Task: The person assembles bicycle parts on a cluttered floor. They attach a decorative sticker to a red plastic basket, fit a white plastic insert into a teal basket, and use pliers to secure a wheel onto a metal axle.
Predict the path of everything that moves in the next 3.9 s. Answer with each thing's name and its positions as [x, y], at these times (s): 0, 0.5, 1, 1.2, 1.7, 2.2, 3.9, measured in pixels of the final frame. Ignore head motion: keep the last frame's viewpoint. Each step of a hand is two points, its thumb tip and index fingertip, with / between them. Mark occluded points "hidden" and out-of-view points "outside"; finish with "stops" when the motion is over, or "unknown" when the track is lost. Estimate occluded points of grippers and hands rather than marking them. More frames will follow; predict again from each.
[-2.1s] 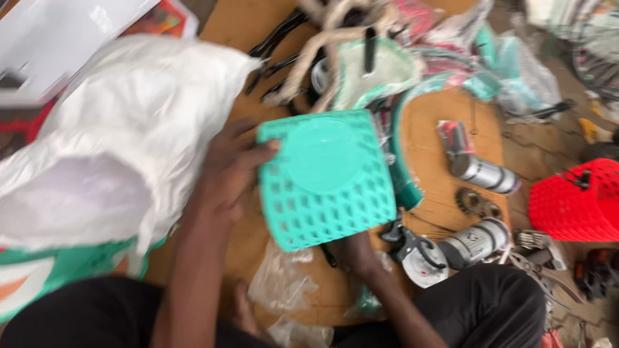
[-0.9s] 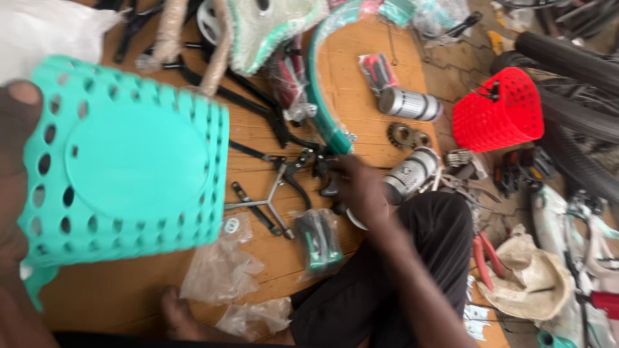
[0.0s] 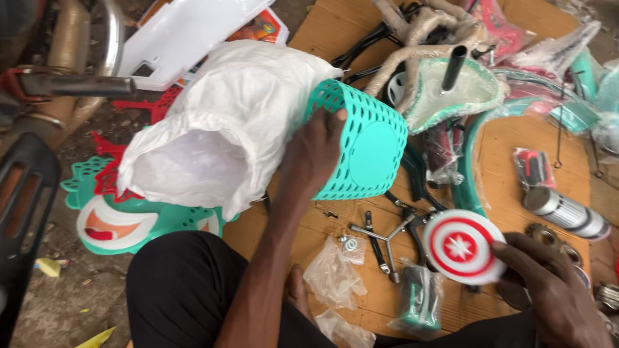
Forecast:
teal plastic basket: [360, 142] [361, 161] [361, 161] [371, 171] [348, 176] [351, 188] [336, 180]
red and white star disc: [463, 246] [401, 246] [427, 272] stops
white woven sack: [222, 126] [200, 96] [203, 128] [206, 133] [194, 125] stops
bubble-wrapped teal saddle: [450, 89] [450, 89] [450, 89] [450, 89] [486, 120] [572, 118] [576, 194]
left hand: [341, 118]/[322, 115] [222, 101]/[181, 85] [243, 155]/[217, 174] [243, 132]/[221, 150] [341, 173]/[326, 158] [341, 194]/[330, 172] [325, 186]/[307, 191]
right hand: [507, 250]/[497, 241] [423, 239]/[425, 235] [427, 224]/[435, 202] [381, 197]/[422, 144] [433, 170]/[459, 136] [604, 131]/outside outside

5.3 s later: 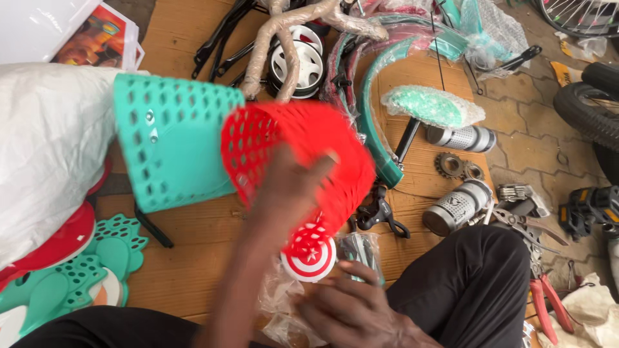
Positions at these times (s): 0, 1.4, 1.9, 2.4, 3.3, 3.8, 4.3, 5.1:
red plastic basket: [300, 169] [289, 127] [297, 128] [302, 131] [294, 135] [297, 136] [276, 127] [285, 129]
red and white star disc: [309, 255] [355, 153] [351, 154] [336, 161] [309, 168] [305, 175] [276, 169] [289, 163]
left hand: [331, 155]/[307, 156] [326, 176]/[320, 140] [336, 177]/[320, 159] [319, 171]/[311, 155] [295, 185]/[295, 160] [295, 177]/[293, 147] [302, 172]/[229, 124] [293, 162]/[245, 123]
right hand: [321, 302]/[307, 289] [383, 161]/[383, 143] [376, 167]/[386, 150] [356, 170]/[365, 157] [328, 173]/[347, 142] [339, 187]/[346, 132] [304, 201]/[342, 113] [299, 173]/[333, 113]

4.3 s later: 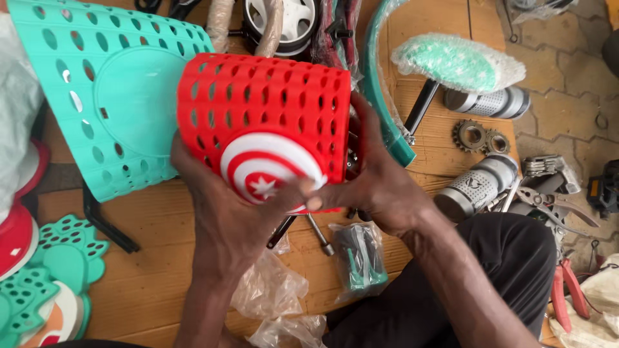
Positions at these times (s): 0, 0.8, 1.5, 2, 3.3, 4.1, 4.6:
teal plastic basket: [111, 97] [111, 97] [111, 97] [111, 97] [10, 21] [102, 92] outside
red plastic basket: [265, 128] [302, 110] [346, 121] [311, 157] [577, 64] stops
red and white star disc: [271, 172] [302, 149] [358, 142] [343, 243] [558, 81] stops
left hand: [304, 180]/[205, 115] [293, 163]/[227, 108] [278, 129]/[295, 141] [339, 241]/[350, 218] outside [34, 98]/[28, 76] outside
right hand: [309, 209]/[351, 88] [300, 174]/[341, 88] [385, 158]/[391, 79] [385, 251]/[374, 190] [373, 160]/[390, 116] [364, 207]/[360, 194] [290, 273]/[280, 231]

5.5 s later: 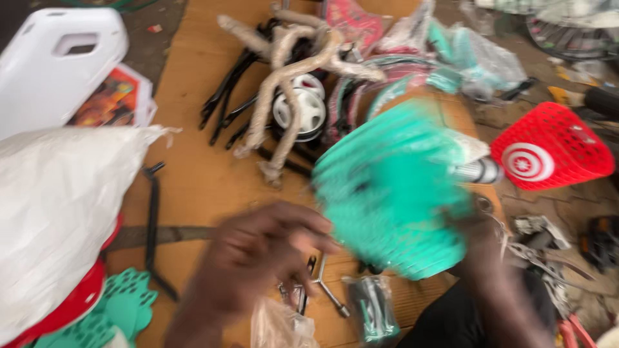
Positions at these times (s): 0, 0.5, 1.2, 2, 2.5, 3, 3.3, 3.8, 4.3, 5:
teal plastic basket: [395, 189] [324, 207] [200, 211] [234, 201] [229, 202] [226, 197] [225, 197] [225, 196] [230, 199] [233, 197]
teal and white star disc: hidden hidden [305, 120] [316, 134] [317, 176] [314, 165] [301, 163] [273, 181] [270, 179] [281, 184]
left hand: [301, 246]/[313, 232] [347, 234]/[315, 184] [260, 240]/[243, 209] [246, 205]/[252, 195] [253, 202]/[252, 180] [246, 196]/[249, 169] [243, 184]/[249, 168] [232, 166]/[258, 188] [266, 191]/[264, 171] [267, 200]/[277, 191]
right hand: [445, 219]/[445, 208] [376, 217]/[378, 194] [319, 134]/[322, 123] [327, 136]/[343, 126] [341, 183]/[345, 158] [323, 179]/[329, 160] [310, 176]/[316, 152] [280, 214]/[276, 156] [268, 218]/[275, 167] [273, 218]/[282, 156]

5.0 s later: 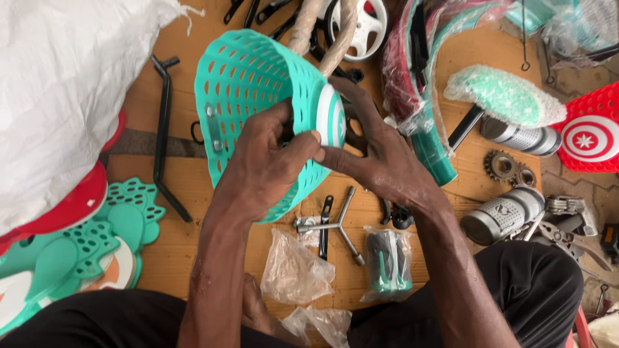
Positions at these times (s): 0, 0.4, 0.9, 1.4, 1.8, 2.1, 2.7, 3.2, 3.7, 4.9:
teal plastic basket: [266, 124] [271, 124] [276, 121] [264, 125] [293, 92] [289, 90] [300, 118] [304, 112] [296, 120] [304, 141]
teal and white star disc: [331, 118] [334, 121] [332, 123] [313, 125] [315, 110] [307, 131] [304, 142] [332, 119] [338, 130] [361, 171]
left hand: [315, 136]/[325, 127] [311, 134]/[321, 138] [316, 108]/[315, 147] [312, 138]/[310, 131] [280, 133]/[274, 100] [274, 161]/[268, 94] [305, 151]/[291, 109] [280, 100]/[298, 117] [297, 99]/[323, 106] [370, 148]/[345, 170]
right hand: [316, 159]/[334, 81] [327, 148]/[336, 78] [319, 153]/[334, 78] [295, 175]/[320, 81] [389, 138]/[395, 67] [354, 157]/[384, 77] [335, 149]/[347, 97] [385, 110]/[398, 73] [352, 86]/[349, 80] [369, 101]/[366, 58]

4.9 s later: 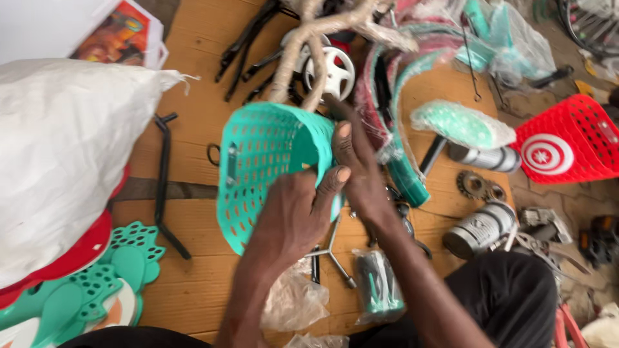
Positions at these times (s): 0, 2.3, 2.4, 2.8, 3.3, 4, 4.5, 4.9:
teal plastic basket: [280, 174] [602, 112] stops
teal and white star disc: [337, 198] [600, 130] stops
white training wheel with black tire: [328, 74] [328, 74] [328, 74] [328, 74] [328, 74] [328, 74] [322, 71] [361, 122]
black slotted metal bracket: [380, 85] [380, 85] [380, 85] [380, 85] [413, 75] [224, 174] [211, 182] [286, 140]
left hand: [341, 176]/[323, 198] [221, 139]/[210, 126] [215, 137]/[204, 124] [193, 145]/[185, 131] [224, 133]/[224, 121] [226, 120]/[222, 112] [211, 124]/[198, 102] [290, 162]/[291, 128]

